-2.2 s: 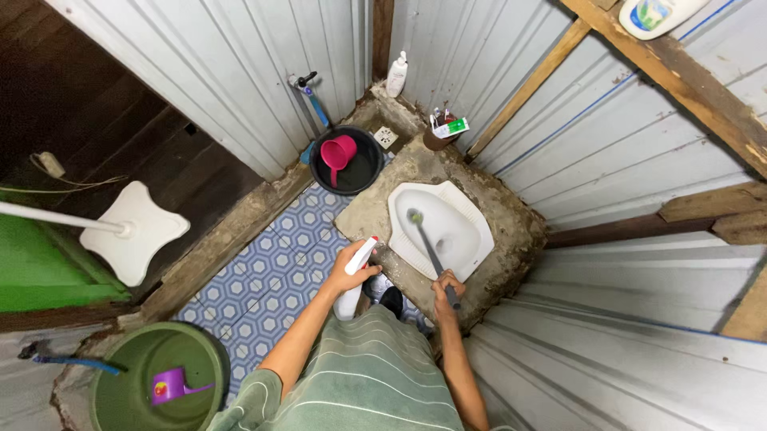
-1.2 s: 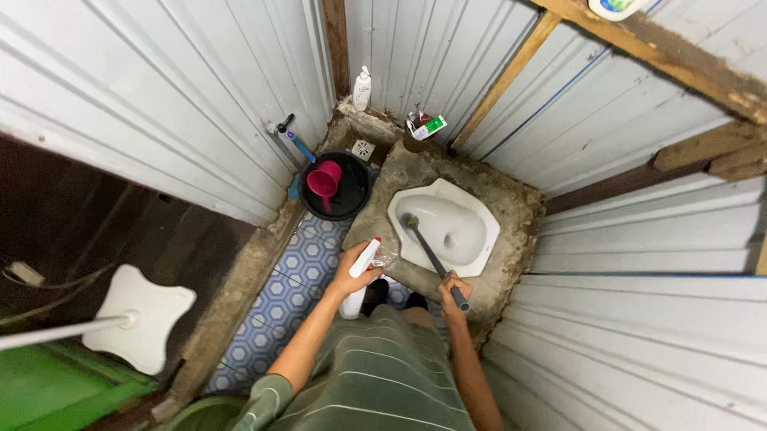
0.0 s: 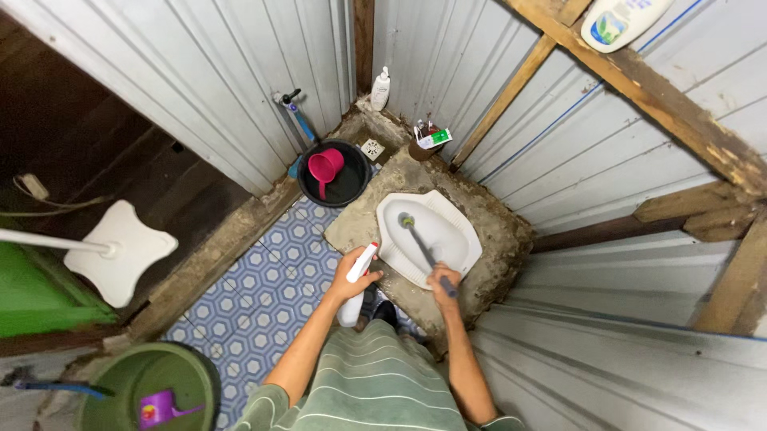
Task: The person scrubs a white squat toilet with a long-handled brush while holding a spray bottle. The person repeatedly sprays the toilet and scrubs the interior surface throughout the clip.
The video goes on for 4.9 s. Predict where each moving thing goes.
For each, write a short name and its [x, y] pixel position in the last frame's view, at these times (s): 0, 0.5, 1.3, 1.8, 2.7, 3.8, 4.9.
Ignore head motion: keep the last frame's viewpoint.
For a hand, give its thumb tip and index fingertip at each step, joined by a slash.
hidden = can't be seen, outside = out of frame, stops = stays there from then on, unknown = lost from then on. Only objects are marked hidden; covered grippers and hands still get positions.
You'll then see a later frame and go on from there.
white spray bottle with red nozzle: [356, 284] [341, 287] [305, 277] [297, 282] [314, 290] [394, 302] [381, 292]
long gray-handled toilet brush: [429, 256] [405, 263] [399, 250] [393, 268] [405, 288] [489, 308] [490, 305]
left hand: [380, 275]/[375, 260] [366, 278]/[360, 263] [329, 273]/[325, 257] [322, 280]/[323, 260] [343, 283]/[338, 272] [425, 292]/[413, 282] [405, 285]/[398, 267]
right hand: [417, 269]/[431, 277] [398, 278]/[413, 284] [403, 267]/[405, 265] [404, 275]/[404, 288] [408, 286]/[409, 302] [480, 303]/[493, 325] [487, 304]/[500, 321]

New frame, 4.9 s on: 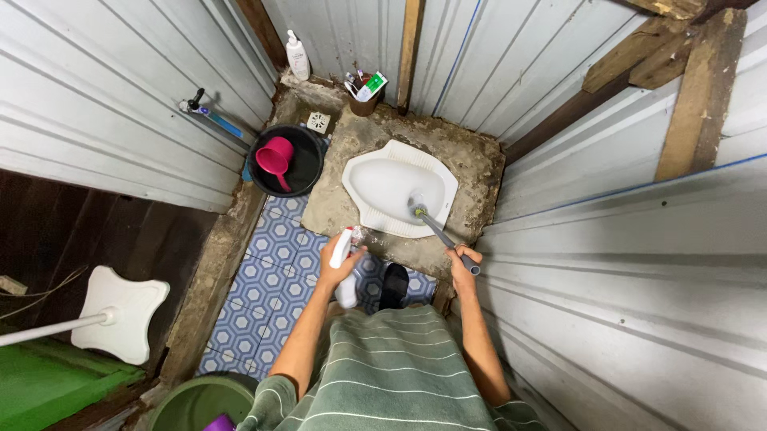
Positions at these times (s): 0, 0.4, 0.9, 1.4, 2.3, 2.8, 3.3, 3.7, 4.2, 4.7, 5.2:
white spray bottle with red nozzle: [344, 266] [322, 277] [326, 271] [329, 264] [287, 274] [281, 272] [292, 279] [296, 281] [304, 292] [310, 293] [312, 293]
long gray-handled toilet brush: [446, 241] [441, 239] [436, 237] [427, 232] [331, 227] [323, 227] [341, 213] [347, 186] [341, 194] stops
left hand: [365, 250]/[353, 236] [343, 250]/[330, 247] [350, 246]/[337, 242] [349, 240]/[335, 239] [306, 257]/[298, 249] [304, 261]/[296, 250] [312, 266]/[304, 254] [315, 266]/[307, 257] [321, 275]/[311, 268] stops
right hand: [443, 241]/[460, 253] [436, 243]/[451, 254] [430, 242]/[445, 252] [422, 239]/[436, 250] [347, 218]/[346, 232] [321, 225]/[335, 240] [350, 202]/[348, 215] [367, 173]/[369, 182] [355, 180]/[366, 186] [353, 179]/[364, 184] [344, 177]/[354, 182]

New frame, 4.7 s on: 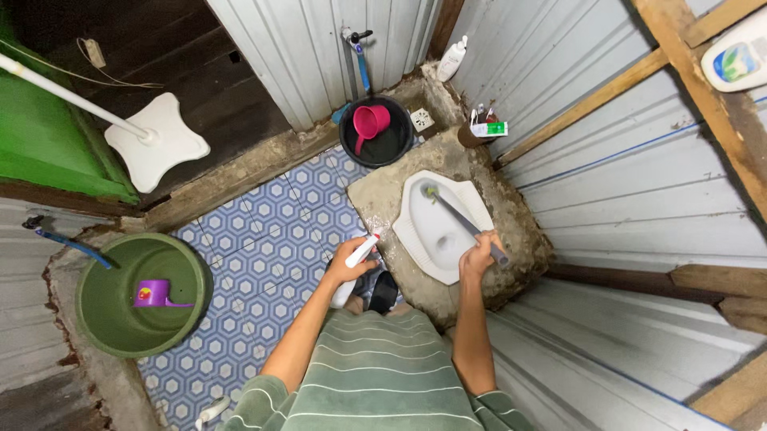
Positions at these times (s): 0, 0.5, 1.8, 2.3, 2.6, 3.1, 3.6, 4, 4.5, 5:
white spray bottle with red nozzle: [354, 271] [356, 273] [358, 274] [358, 275] [363, 277] [360, 272] [342, 251] [327, 238] [333, 233] [336, 241]
long gray-handled toilet brush: [466, 225] [460, 224] [456, 231] [452, 240] [451, 241] [445, 244] [431, 236] [418, 234] [416, 232] [411, 241]
left hand: [376, 265]/[372, 253] [378, 267]/[376, 254] [381, 270]/[378, 256] [381, 271]/[378, 255] [387, 273]/[384, 261] [382, 269]/[381, 254] [364, 251]/[364, 236] [351, 241]/[354, 226] [356, 240]/[363, 224] [360, 249]/[364, 236]
right hand: [481, 224]/[487, 236] [474, 217]/[480, 228] [466, 233]/[476, 248] [463, 242]/[471, 254] [460, 246]/[468, 257] [451, 251]/[459, 262] [437, 240]/[442, 253] [424, 237]/[426, 252] [424, 239]/[420, 259] [410, 242]/[414, 263]

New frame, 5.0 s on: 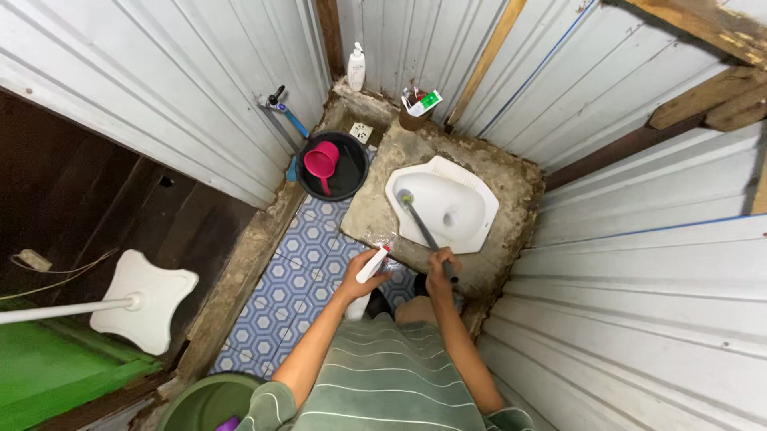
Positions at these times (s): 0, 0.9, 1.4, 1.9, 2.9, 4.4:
white spray bottle with red nozzle: [366, 281] [361, 281] [370, 281] [379, 277] [417, 271] [414, 278]
long gray-handled toilet brush: [430, 239] [437, 237] [446, 238] [455, 234] [487, 234] [501, 240]
left hand: [390, 274]/[386, 261] [384, 276]/[380, 262] [393, 275]/[390, 262] [403, 272]/[398, 258] [438, 261]/[431, 248] [439, 270]/[433, 256]
right hand: [431, 241]/[446, 256] [434, 245]/[446, 261] [433, 251]/[450, 264] [444, 253]/[460, 260] [479, 255]/[496, 256] [490, 241]/[502, 251]

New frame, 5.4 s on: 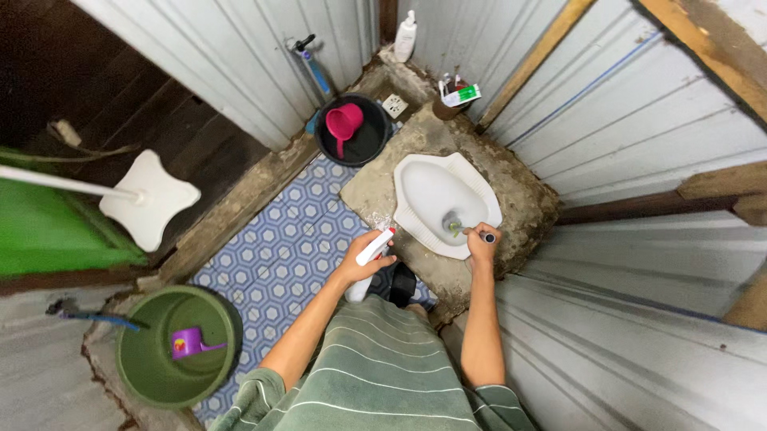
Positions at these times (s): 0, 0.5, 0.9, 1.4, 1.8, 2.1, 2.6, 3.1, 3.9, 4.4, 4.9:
white spray bottle with red nozzle: [367, 263] [369, 269] [372, 270] [375, 271] [375, 276] [373, 274] [375, 274] [370, 273] [338, 262] [307, 246] [303, 236]
long gray-handled toilet brush: [471, 231] [470, 232] [477, 236] [482, 239] [490, 235] [484, 233] [480, 230] [460, 224] [415, 212] [392, 199] [380, 202]
left hand: [395, 260]/[391, 246] [397, 264]/[392, 250] [400, 265]/[395, 253] [403, 268]/[398, 254] [403, 272]/[398, 258] [401, 270]/[397, 257] [402, 270]/[399, 256] [397, 269]/[392, 257] [365, 257]/[360, 244] [335, 244]/[332, 230] [330, 238]/[332, 222]
right hand: [461, 221]/[469, 228] [467, 223]/[472, 228] [476, 232]/[486, 234] [484, 216]/[488, 230] [507, 204]/[510, 216] [491, 203]/[492, 211] [498, 202]/[501, 217] [473, 206]/[473, 217] [428, 212]/[426, 224] [394, 204]/[402, 221] [390, 201]/[390, 219]

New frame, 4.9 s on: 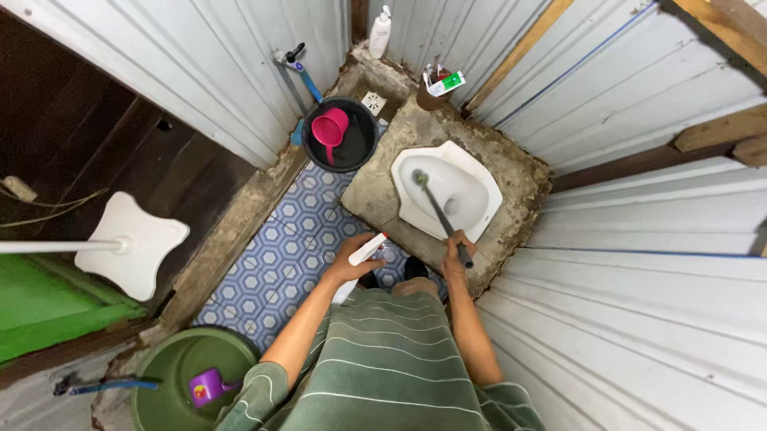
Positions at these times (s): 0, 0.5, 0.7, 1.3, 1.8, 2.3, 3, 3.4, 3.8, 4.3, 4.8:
white spray bottle with red nozzle: [357, 266] [361, 264] [364, 264] [382, 263] [396, 264] [377, 256] [309, 226] [300, 217] [300, 214] [310, 214] [314, 212]
long gray-handled toilet brush: [443, 220] [453, 226] [452, 227] [471, 214] [493, 215] [489, 220] [426, 220] [406, 212] [398, 218] [385, 209] [391, 219]
left hand: [385, 263]/[382, 246] [390, 263]/[387, 248] [392, 263]/[389, 246] [412, 251]/[398, 245] [426, 243]/[409, 243] [408, 237]/[394, 234] [345, 222]/[335, 213] [335, 212]/[329, 200] [335, 207]/[327, 195] [341, 213]/[334, 201] [344, 213]/[343, 196]
right hand: [455, 218]/[457, 235] [457, 235]/[467, 249] [458, 231]/[466, 246] [470, 221]/[479, 233] [485, 229]/[499, 237] [490, 231]/[503, 243] [452, 240]/[450, 250] [435, 243]/[429, 255] [420, 238]/[421, 249] [375, 221]/[379, 237] [375, 231]/[380, 247]

